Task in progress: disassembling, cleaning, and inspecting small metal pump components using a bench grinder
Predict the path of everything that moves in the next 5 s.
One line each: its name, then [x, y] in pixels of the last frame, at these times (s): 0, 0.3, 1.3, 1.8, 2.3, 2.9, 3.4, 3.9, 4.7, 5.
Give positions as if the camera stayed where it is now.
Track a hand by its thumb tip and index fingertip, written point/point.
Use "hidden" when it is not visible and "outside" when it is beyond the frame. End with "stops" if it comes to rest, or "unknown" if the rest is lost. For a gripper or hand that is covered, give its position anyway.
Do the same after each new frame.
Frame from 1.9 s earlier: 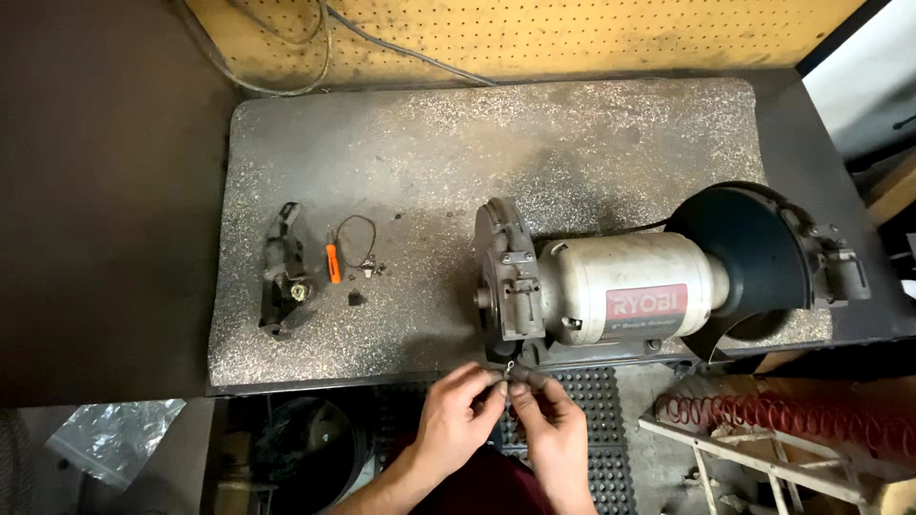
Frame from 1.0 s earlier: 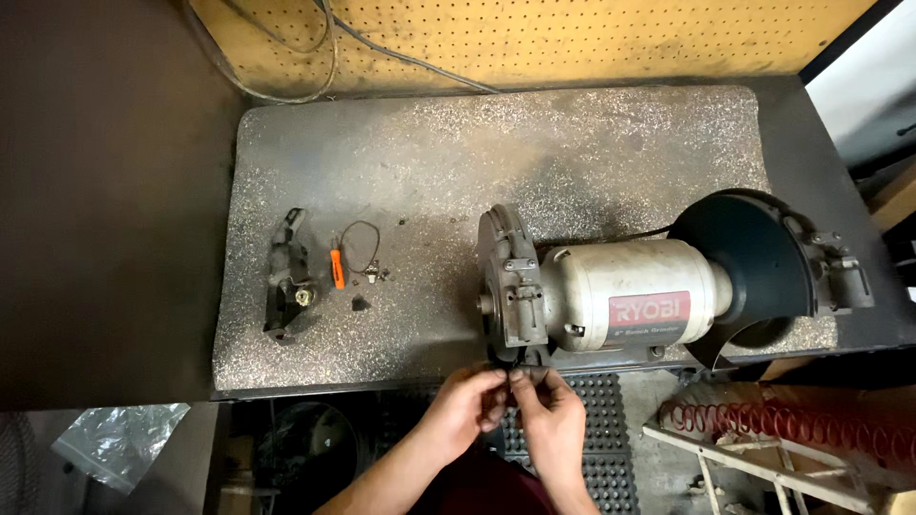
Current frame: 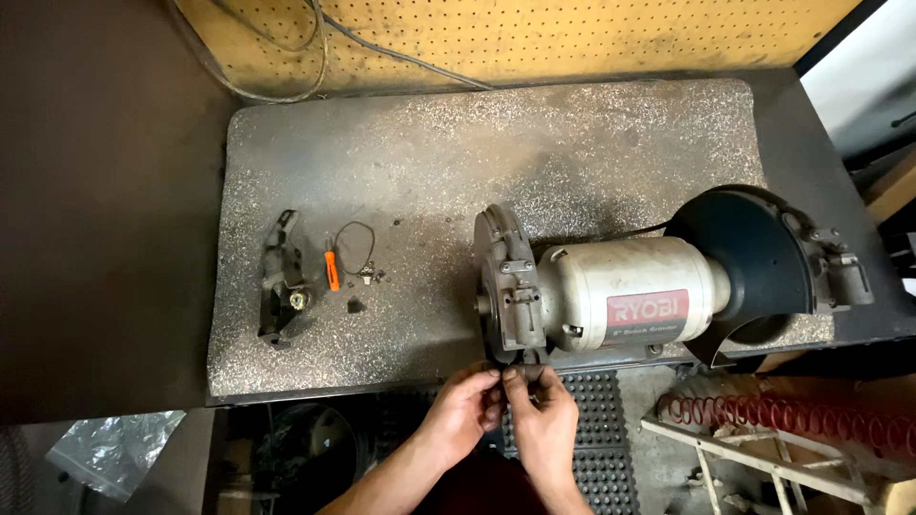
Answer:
right hand: [512, 373]/[511, 384] [514, 369]/[511, 381] [509, 379]/[507, 388] [513, 376]/[507, 381] [512, 377]/[506, 376] [511, 376]/[505, 367] [513, 387]/[515, 400] [509, 391]/[513, 405] [507, 374]/[503, 385] [505, 372]/[503, 385]

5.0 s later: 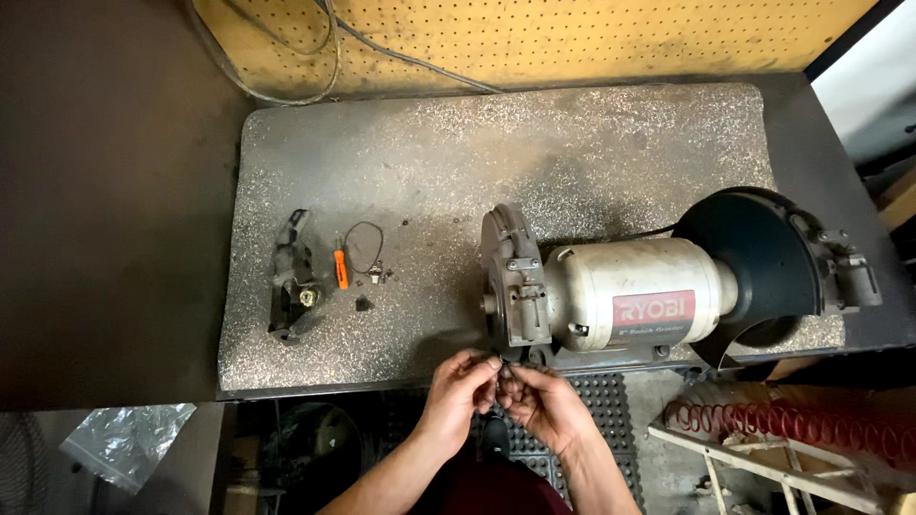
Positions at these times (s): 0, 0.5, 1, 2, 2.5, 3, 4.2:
small metal lever with eyelet: [504, 365] [505, 364] [504, 364] [504, 366] [499, 376] [448, 379] [386, 351]
left hand: [499, 365]/[494, 372] [499, 363]/[487, 374] [499, 362]/[486, 371] [499, 363]/[487, 375] [488, 375]/[486, 382] [439, 370]/[436, 390] [352, 317]/[345, 313]
right hand: [511, 370]/[508, 383] [509, 370]/[504, 378] [511, 368]/[506, 379] [510, 369]/[503, 378] [512, 377]/[526, 405] [459, 384]/[468, 399] [391, 347]/[386, 355]

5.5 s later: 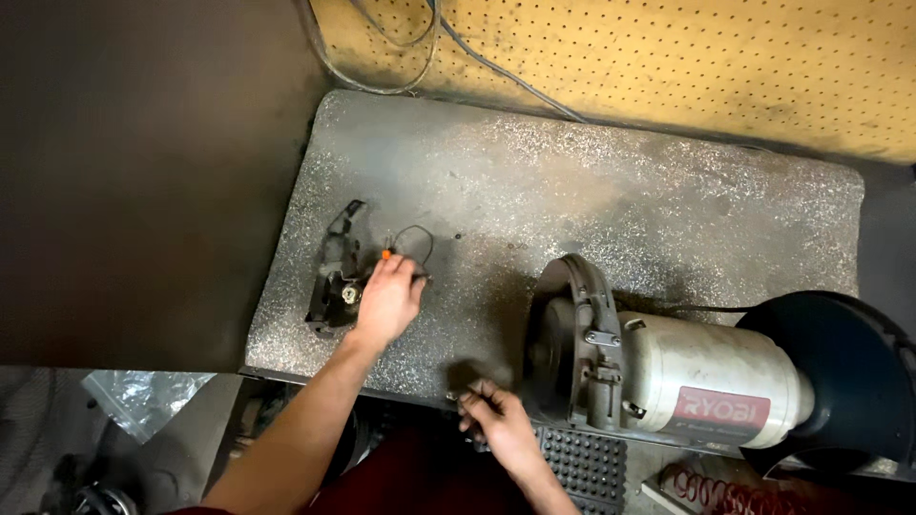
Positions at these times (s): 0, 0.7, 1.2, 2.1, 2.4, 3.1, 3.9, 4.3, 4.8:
small metal lever with eyelet: [454, 396] [429, 444] [379, 432] outside hidden hidden hidden hidden hidden
small metal pump fitting: [424, 278] [424, 294] [322, 411] outside outside outside outside outside outside
left hand: [422, 279]/[421, 271] [420, 304]/[422, 298] [313, 420]/[317, 418] outside outside outside outside outside outside
right hand: [464, 394]/[466, 409] [437, 438]/[442, 447] [372, 433]/[372, 441] outside outside outside outside outside outside

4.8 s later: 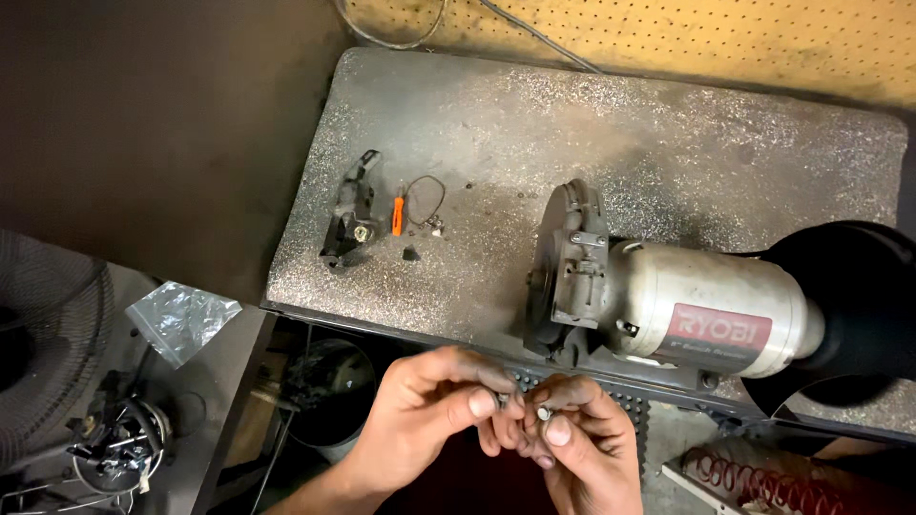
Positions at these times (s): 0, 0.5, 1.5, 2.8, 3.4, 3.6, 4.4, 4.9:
small metal pump fitting: [542, 412] [538, 405] [535, 356] [535, 348] stops
left hand: [490, 404]/[508, 389] [490, 389]/[496, 395] [495, 361]/[506, 345] [528, 348]/[525, 353] [529, 342]/[523, 354] [529, 342]/[523, 353] [528, 338]/[520, 354] [529, 334]/[515, 357]
right hand: [553, 425]/[542, 410] [552, 420]/[541, 415] [533, 363]/[537, 361] [545, 356]/[537, 369] [544, 355]/[538, 367] stops

